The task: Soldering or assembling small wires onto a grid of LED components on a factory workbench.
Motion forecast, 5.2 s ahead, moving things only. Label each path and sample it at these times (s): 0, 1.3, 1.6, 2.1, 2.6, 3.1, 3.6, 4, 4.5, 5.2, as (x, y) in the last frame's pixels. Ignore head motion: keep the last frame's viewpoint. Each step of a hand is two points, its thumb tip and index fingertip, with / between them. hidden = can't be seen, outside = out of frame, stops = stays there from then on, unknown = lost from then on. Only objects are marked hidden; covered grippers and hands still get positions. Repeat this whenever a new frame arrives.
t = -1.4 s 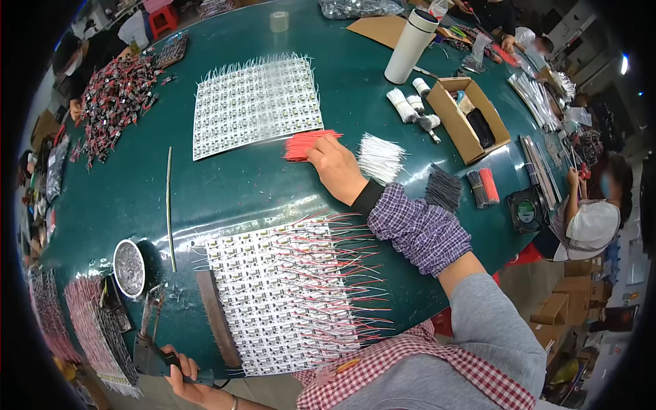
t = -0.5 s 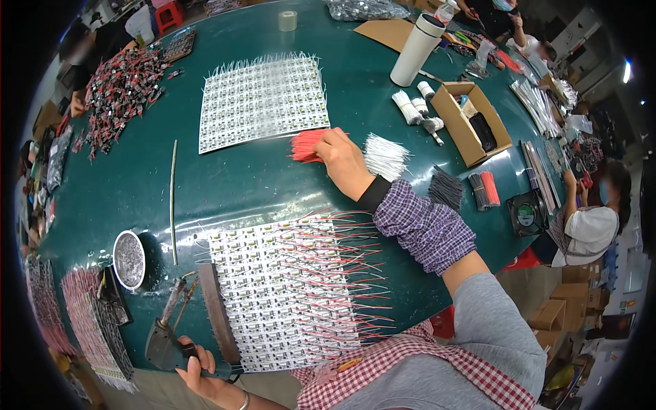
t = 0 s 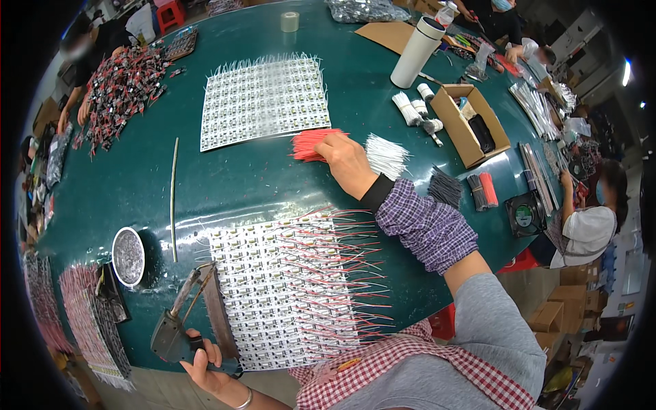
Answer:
green soldering gun: (171, 331) (169, 308) (169, 305) (167, 295) (167, 295) (171, 272) (177, 313) (217, 294) (233, 285) (234, 285)
small bunch of red wires: (321, 150) (288, 156) (288, 159) (290, 161) hidden hidden hidden (266, 230) stops
left hand: (199, 351)/(181, 329) (189, 354)/(184, 343) (190, 353)/(186, 347) (187, 348)/(185, 341) (184, 346)/(188, 346) (187, 337)/(186, 325) (210, 335)/(185, 309) (240, 315)/(222, 302) (251, 301)/(239, 297) (252, 302)/(243, 299)
right hand: (327, 155)/(324, 154) (289, 180)/(284, 176) (295, 191)/(288, 186) (294, 188)/(287, 187) (290, 193)/(284, 189) (277, 195)/(274, 190) (282, 211)/(281, 208) (283, 231)/(268, 227) (276, 235)/(268, 229) (278, 235)/(270, 229)

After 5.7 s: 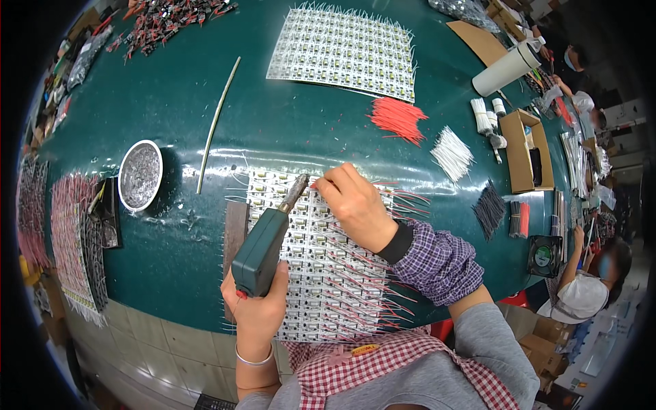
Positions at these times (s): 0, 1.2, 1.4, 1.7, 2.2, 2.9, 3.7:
green soldering gun: (264, 240) (263, 254) (256, 258) (258, 259) (259, 268) (262, 269) (258, 280)
small bunch of red wires: (315, 187) (314, 199) (314, 199) (314, 200) (312, 213) (313, 213) (311, 224)
left hand: (283, 264)/(270, 258) (278, 278)/(266, 272) (275, 281)/(264, 275) (278, 282)/(265, 274) (275, 289)/(262, 283) (279, 293)/(264, 286) (277, 303)/(258, 290)
right hand: (331, 196)/(325, 186) (329, 210)/(321, 199) (330, 210)/(321, 198) (330, 209)/(322, 198) (331, 224)/(319, 212) (329, 224)/(320, 211) (330, 236)/(319, 223)

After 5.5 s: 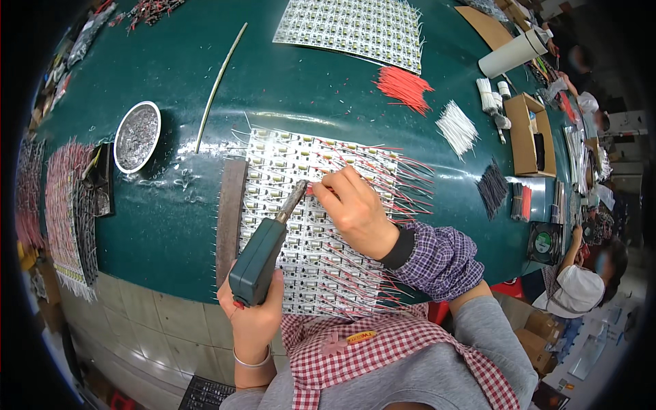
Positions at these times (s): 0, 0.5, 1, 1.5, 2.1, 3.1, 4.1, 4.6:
green soldering gun: (262, 249) (252, 257) (249, 261) (258, 265) (251, 267) (257, 277) (252, 282) (254, 288)
small bunch of red wires: (313, 189) (312, 190) (312, 198) (309, 203) (310, 203) (309, 218) (307, 218) (307, 232)
left hand: (277, 271)/(264, 267) (277, 282)/(250, 268) (274, 287)/(239, 273) (274, 286)/(254, 280) (276, 293)/(248, 278) (274, 298)/(254, 291) (279, 305)/(250, 292) (278, 312)/(249, 302)
right hand: (328, 200)/(321, 188) (325, 199)/(321, 191) (329, 210)/(322, 196) (327, 214)/(318, 200) (328, 216)/(317, 199) (326, 229)/(317, 214) (322, 226)/(317, 216) (324, 243)/(317, 230)

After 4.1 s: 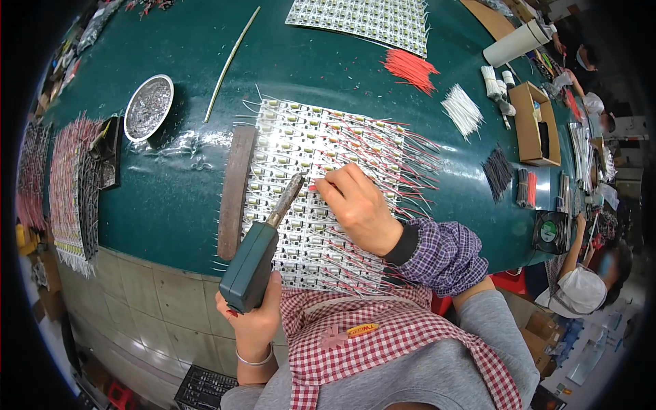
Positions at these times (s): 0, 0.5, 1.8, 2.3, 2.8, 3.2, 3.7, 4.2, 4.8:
green soldering gun: (254, 254) (257, 261) (258, 265) (253, 273) (260, 275) (260, 277) (253, 282) (256, 288) (260, 290)
small bunch of red wires: (314, 187) (314, 200) (312, 201) (312, 210) (311, 212) (310, 212) (311, 212) (308, 225) (308, 225)
left hand: (281, 280)/(252, 265) (280, 288)/(251, 275) (279, 288)/(252, 276) (268, 291)/(251, 282) (277, 298)/(249, 287) (274, 297)/(257, 290) (269, 300)/(253, 289) (274, 306)/(249, 299) (275, 307)/(263, 301)
right hand: (329, 196)/(325, 184) (330, 212)/(324, 198) (327, 210)/(323, 199) (330, 223)/(320, 210) (329, 225)/(319, 212) (327, 226)/(317, 211) (327, 225)/(318, 212) (328, 239)/(316, 225) (326, 237)/(317, 225)

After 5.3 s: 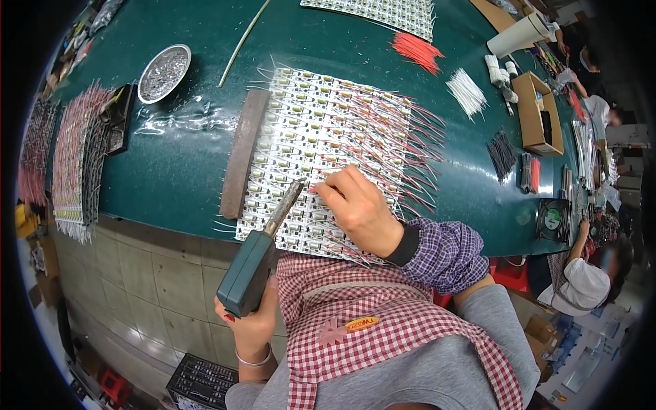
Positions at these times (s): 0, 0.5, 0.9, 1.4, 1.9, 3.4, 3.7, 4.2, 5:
green soldering gun: (251, 260) (254, 269) (259, 267) (244, 274) (245, 278) (248, 287) (250, 291) (256, 292) (249, 301)
small bunch of red wires: (315, 189) (312, 201) (312, 201) (312, 201) (310, 212) (309, 216) (307, 227) stops
left hand: (274, 282)/(256, 272) (275, 291)/(249, 279) (272, 288)/(259, 281) (263, 293)/(250, 280) (265, 296)/(250, 282) (267, 304)/(251, 293) (269, 309)/(255, 301) (271, 310)/(259, 303) (269, 315)/(256, 307)
right hand: (333, 202)/(323, 187) (331, 216)/(320, 201) (329, 215)/(319, 201) (330, 215)/(320, 201) (328, 226)/(318, 211) (327, 233)/(317, 219) (326, 235)/(312, 228) (324, 241)/(314, 228) (324, 241)/(314, 229)

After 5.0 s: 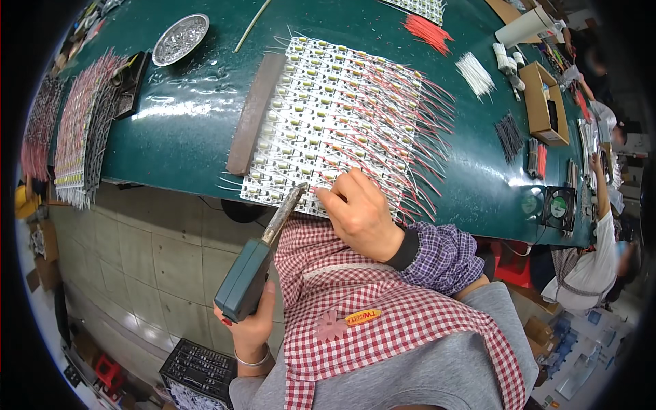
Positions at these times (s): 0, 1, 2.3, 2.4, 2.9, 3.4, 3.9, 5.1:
green soldering gun: (249, 269) (256, 274) (67, 323) hidden hidden hidden hidden hidden
small bunch of red wires: (315, 190) (315, 204) (455, 99) (456, 85) (429, 35) hidden hidden hidden
left hand: (269, 285)/(256, 276) (272, 293)/(258, 285) (100, 321)/(81, 310) (71, 339)/(51, 323) (117, 258)/(129, 234) (167, 145)/(188, 134) (176, 131)/(198, 123) (226, 100)/(243, 99)
right hand: (332, 205)/(323, 191) (332, 217)/(321, 205) (454, 106)/(455, 106) (457, 90)/(458, 91) (425, 48)/(430, 43) (450, 129)/(454, 130) (450, 126)/(452, 128) (443, 127)/(445, 131)

